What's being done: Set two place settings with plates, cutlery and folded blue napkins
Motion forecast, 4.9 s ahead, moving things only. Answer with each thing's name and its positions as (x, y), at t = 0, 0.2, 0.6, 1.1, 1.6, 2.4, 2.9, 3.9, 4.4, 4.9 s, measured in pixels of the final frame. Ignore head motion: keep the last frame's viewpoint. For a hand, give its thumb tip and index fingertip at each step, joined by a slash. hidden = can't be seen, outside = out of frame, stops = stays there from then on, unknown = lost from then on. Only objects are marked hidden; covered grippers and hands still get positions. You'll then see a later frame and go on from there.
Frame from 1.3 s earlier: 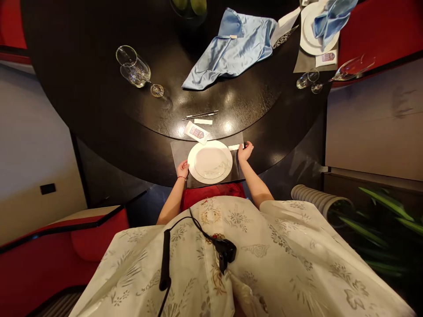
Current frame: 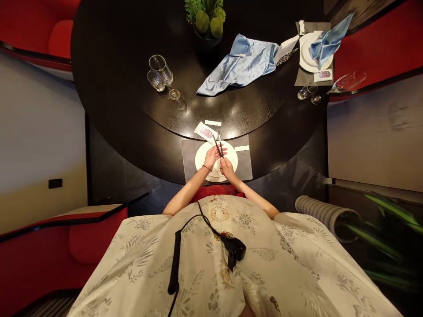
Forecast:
pair of black chopsticks: (219, 147) (219, 148) (225, 166) (227, 171) (234, 168) (236, 166) stops
left hand: (219, 145)/(223, 147) (216, 147)/(218, 146) (227, 165)/(229, 166) (231, 165)/(234, 167) (234, 170)/(234, 168) (237, 174)/(237, 173) (222, 167)/(221, 163) (195, 165)/(195, 163) (194, 153)/(193, 149) (211, 137)/(204, 140)

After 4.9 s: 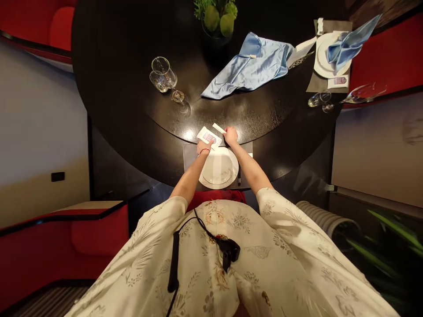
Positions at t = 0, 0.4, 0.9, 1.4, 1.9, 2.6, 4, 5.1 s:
slim white toothpick packet: (219, 129) (247, 166) (243, 171) (303, 171) stops
white wet wipe packet with purple label: (210, 137) (212, 137) (187, 167) (193, 177) (281, 182) stops
blue satin napkin: (251, 65) (251, 65) (251, 65) (251, 65) (252, 67) (253, 66) (14, 270) (145, 148)
left hand: (214, 142)/(207, 144) (211, 142)/(209, 144) (183, 170)/(184, 169) (188, 181)/(189, 181) (184, 182)/(185, 184) (187, 186)/(188, 186) unknown
right hand: (225, 133)/(224, 132) (246, 169)/(246, 170) (244, 179)/(245, 180) (251, 171)/(250, 168) (220, 104)/(217, 97) (206, 97)/(202, 94) (63, 260)/(71, 242) (191, 233)/(185, 232)

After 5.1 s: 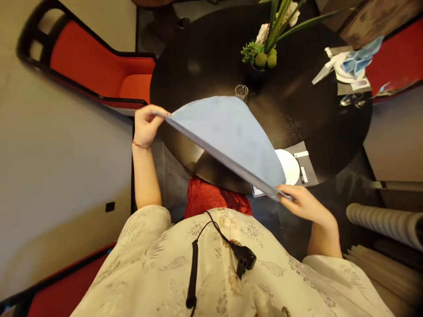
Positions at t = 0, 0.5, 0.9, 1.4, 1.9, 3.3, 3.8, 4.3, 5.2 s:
blue satin napkin: (225, 139) (301, 153) (284, 153) (279, 148) (304, 129) (319, 103) (399, 103) (353, 120) (288, 153)
right hand: (286, 198)/(279, 199) (312, 189)/(310, 193) (285, 143)/(282, 142) (274, 136)/(272, 135) (292, 126)/(294, 125) (414, 138)/(405, 134) outside/(413, 170) (349, 182)/(336, 187) (307, 191)/(306, 193)

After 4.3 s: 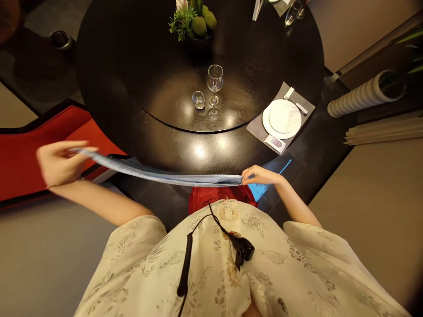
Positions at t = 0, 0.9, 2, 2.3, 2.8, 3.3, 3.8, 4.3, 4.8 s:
blue satin napkin: (162, 175) (214, 153) (209, 160) (209, 160) (212, 158) (214, 158) (215, 159) (220, 157) (213, 165)
left hand: (120, 143)/(112, 133) (191, 174)/(189, 168) (177, 181)/(185, 172) (180, 180)/(187, 172) (187, 179)/(193, 174) (190, 177)/(194, 170) (186, 179)/(193, 169) (175, 173)/(183, 168) (158, 153)/(159, 151)
right hand: (243, 186)/(243, 187) (262, 164)/(263, 165) (223, 142)/(224, 139) (226, 139)/(226, 141) (219, 182)/(213, 172) (227, 178)/(220, 170) (253, 179)/(263, 172) (275, 172)/(267, 169) (276, 149)/(274, 150)

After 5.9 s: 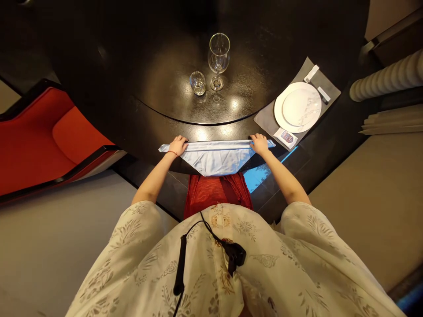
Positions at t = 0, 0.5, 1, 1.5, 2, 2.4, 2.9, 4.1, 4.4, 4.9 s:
blue satin napkin: (217, 156) (215, 156) (206, 122) (195, 146) (193, 139) (194, 139) (194, 141) (195, 143) (194, 143) (192, 141)
left hand: (187, 144)/(188, 141) (186, 144)/(186, 145) (153, 99)/(157, 101) (170, 153)/(172, 144) (194, 168)/(194, 171) (193, 164)/(191, 163) (191, 165)/(190, 159) (193, 177)/(192, 159) (194, 173)/(192, 160) (187, 169)/(191, 159)
right hand: (253, 143)/(252, 136) (254, 145)/(254, 143) (232, 171)/(230, 172) (205, 180)/(206, 181) (194, 170)/(191, 168) (199, 171)/(199, 169) (198, 173)/(198, 174) (193, 178)/(192, 179) (190, 170)/(190, 168) (192, 166)/(190, 166)

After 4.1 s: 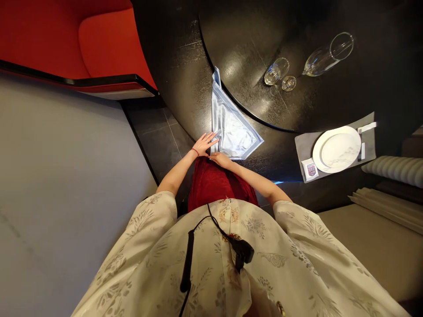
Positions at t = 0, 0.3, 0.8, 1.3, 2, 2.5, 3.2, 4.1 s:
blue satin napkin: (231, 128) (232, 126) (231, 123) (230, 121) (225, 135) (225, 130) (224, 119) (238, 120)
left hand: (210, 157)/(219, 140) (214, 154)/(219, 141) (210, 146)/(218, 140) (214, 138)/(217, 132) (209, 140)/(206, 133) (211, 131)/(209, 125) (212, 118)/(209, 112) (223, 120)/(231, 113)
right hand: (211, 158)/(208, 158) (212, 150)/(213, 148) (216, 147)/(213, 146) (219, 145)/(214, 142) (214, 151)/(210, 147) (217, 141)/(213, 137) (220, 126)/(217, 119) (230, 116)/(229, 109)

